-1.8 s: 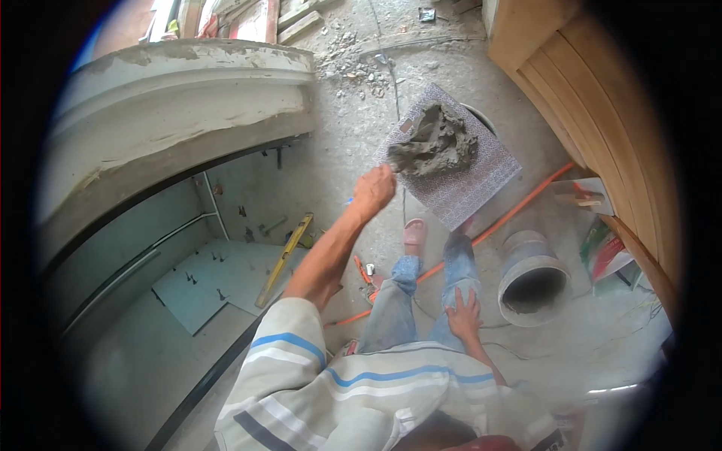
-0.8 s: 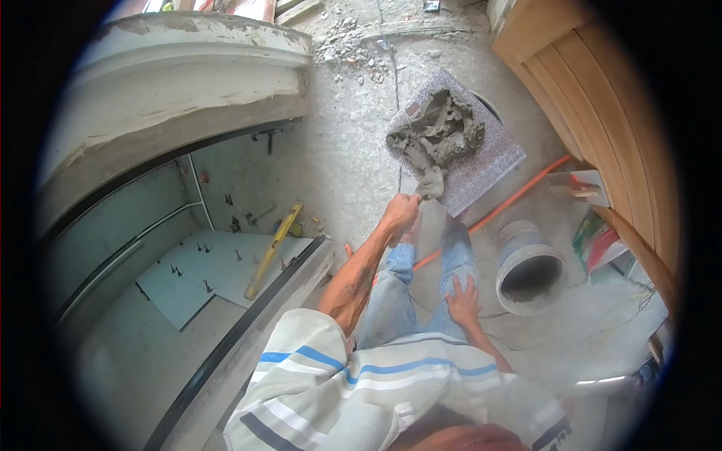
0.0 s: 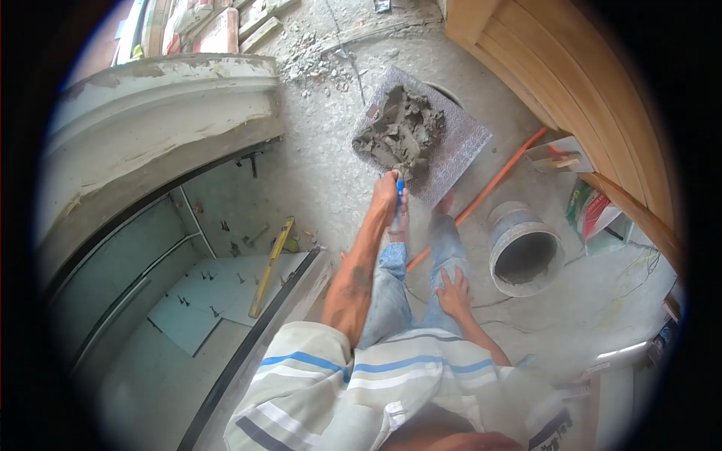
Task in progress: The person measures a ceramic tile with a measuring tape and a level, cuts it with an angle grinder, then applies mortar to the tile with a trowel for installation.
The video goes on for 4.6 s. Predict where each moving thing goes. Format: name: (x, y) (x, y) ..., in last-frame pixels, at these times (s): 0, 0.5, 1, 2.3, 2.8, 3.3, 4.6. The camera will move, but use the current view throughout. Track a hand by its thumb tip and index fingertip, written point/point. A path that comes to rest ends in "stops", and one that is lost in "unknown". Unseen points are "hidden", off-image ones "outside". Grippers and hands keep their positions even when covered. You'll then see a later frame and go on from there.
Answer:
blue-handled trowel: (403, 178) (402, 131) (432, 156) (457, 170) (461, 165) (435, 182) (417, 212)
left hand: (396, 176)/(404, 192) (404, 136)/(405, 155) (425, 153)/(432, 164) (452, 175)/(457, 190) (461, 166)/(466, 185) (436, 190)/(441, 203) (411, 216)/(405, 225)
right hand: (437, 291)/(443, 271) (442, 287)/(449, 266) (443, 285)/(450, 265) (442, 287)/(448, 266) (440, 287)/(446, 267) (440, 289)/(445, 269) (407, 321)/(417, 306)

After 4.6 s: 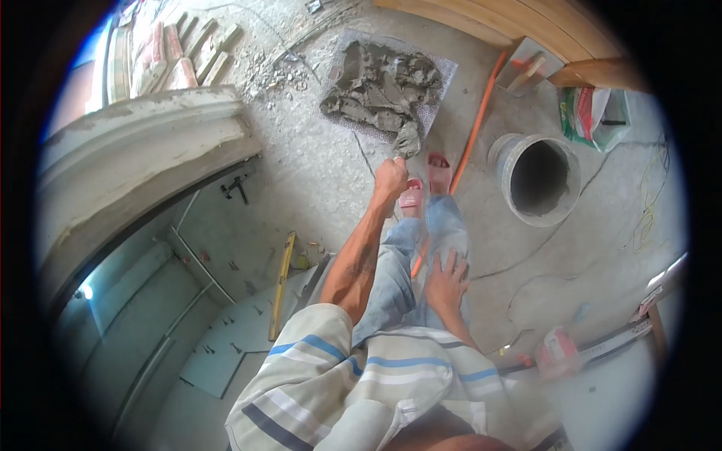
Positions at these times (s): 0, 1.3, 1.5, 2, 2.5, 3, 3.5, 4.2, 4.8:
blue-handled trowel: (402, 153) (410, 102) (376, 104) (355, 66) (350, 64) (384, 83) (421, 86) (387, 92) (319, 99)
left hand: (396, 159)/(395, 174) (412, 112)/(396, 113) (378, 107)/(363, 111) (355, 67)/(347, 77) (345, 59)/(351, 66) (375, 81)/(375, 99) (417, 82)/(425, 93) (387, 94)/(379, 99) (318, 93)/(311, 107)
right hand: (433, 281)/(439, 259) (465, 304)/(472, 289) (464, 303)/(471, 289) (463, 302)/(471, 287) (454, 305)/(461, 291) (455, 303)/(464, 288) (459, 299)/(468, 284) stops

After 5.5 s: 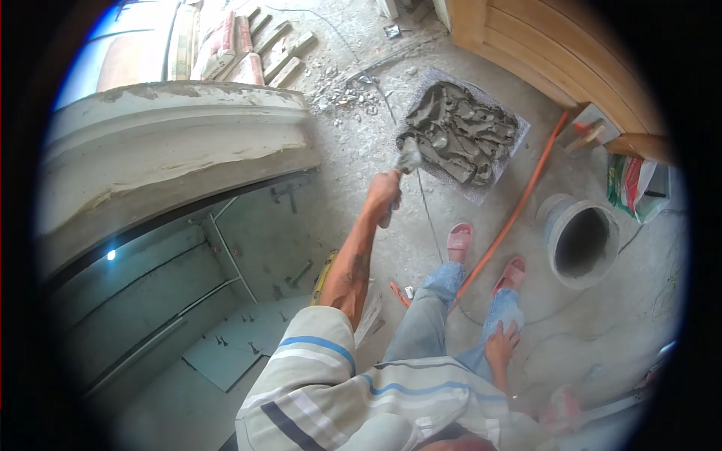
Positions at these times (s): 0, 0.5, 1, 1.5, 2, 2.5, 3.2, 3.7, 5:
blue-handled trowel: (402, 167) (443, 195) (475, 213) (577, 289) (581, 266) (577, 238) (550, 232) (542, 232) (543, 250)
white plastic mortar bucket: (581, 241) (581, 241) (581, 241) (581, 241) (581, 241) (571, 234) (562, 231) (552, 226) (544, 230)
left hand: (400, 171)/(402, 188) (436, 196)/(436, 214) (474, 219)/(465, 235) (572, 296)/(564, 300) (575, 277)/(569, 278) (571, 247)/(570, 237) (546, 239)/(545, 238) (543, 234)/(538, 234) (536, 255)/(542, 252)
right hand: (492, 338)/(501, 323) (488, 339)/(497, 324) (489, 349)/(500, 335) (508, 352)/(521, 341) (546, 316)/(550, 310) (614, 265)/(609, 253) (607, 250)/(604, 240) (593, 234)/(592, 224) (587, 248)/(588, 237)

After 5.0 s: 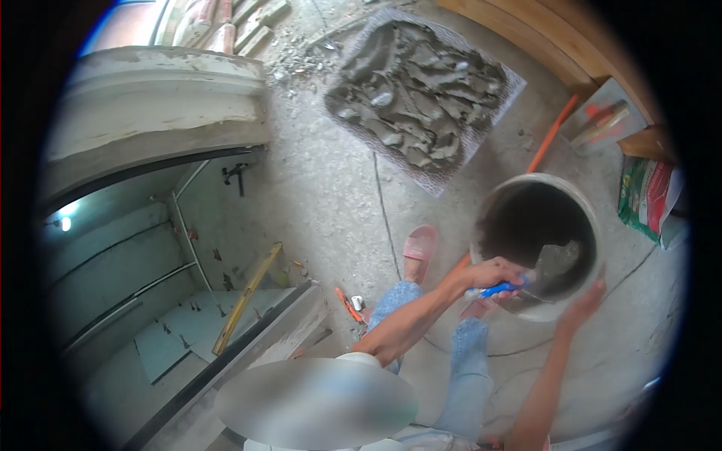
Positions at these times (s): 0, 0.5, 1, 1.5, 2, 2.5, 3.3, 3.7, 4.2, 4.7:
blue-handled trowel: (532, 276) (395, 192) (388, 158) (357, 111) (329, 91) (333, 133) (457, 73) (465, 103) (438, 139) (388, 164)
white plastic mortar bucket: (537, 246) (577, 267) stops
left hand: (521, 284)/(531, 279) (416, 242)/(389, 193) (396, 185)/(382, 164) (364, 122)/(350, 134) (329, 101)/(319, 107) (337, 138)/(327, 162) (441, 73)/(457, 78) (466, 116)/(456, 129) (434, 152)/(431, 187) (393, 174)/(386, 207)
right hand: (602, 282)/(602, 264) (614, 303)/(604, 297) (563, 375)/(567, 367) (479, 398)/(491, 386) (434, 425)/(457, 410) (413, 418)/(449, 396) (498, 392)/(529, 353) unknown

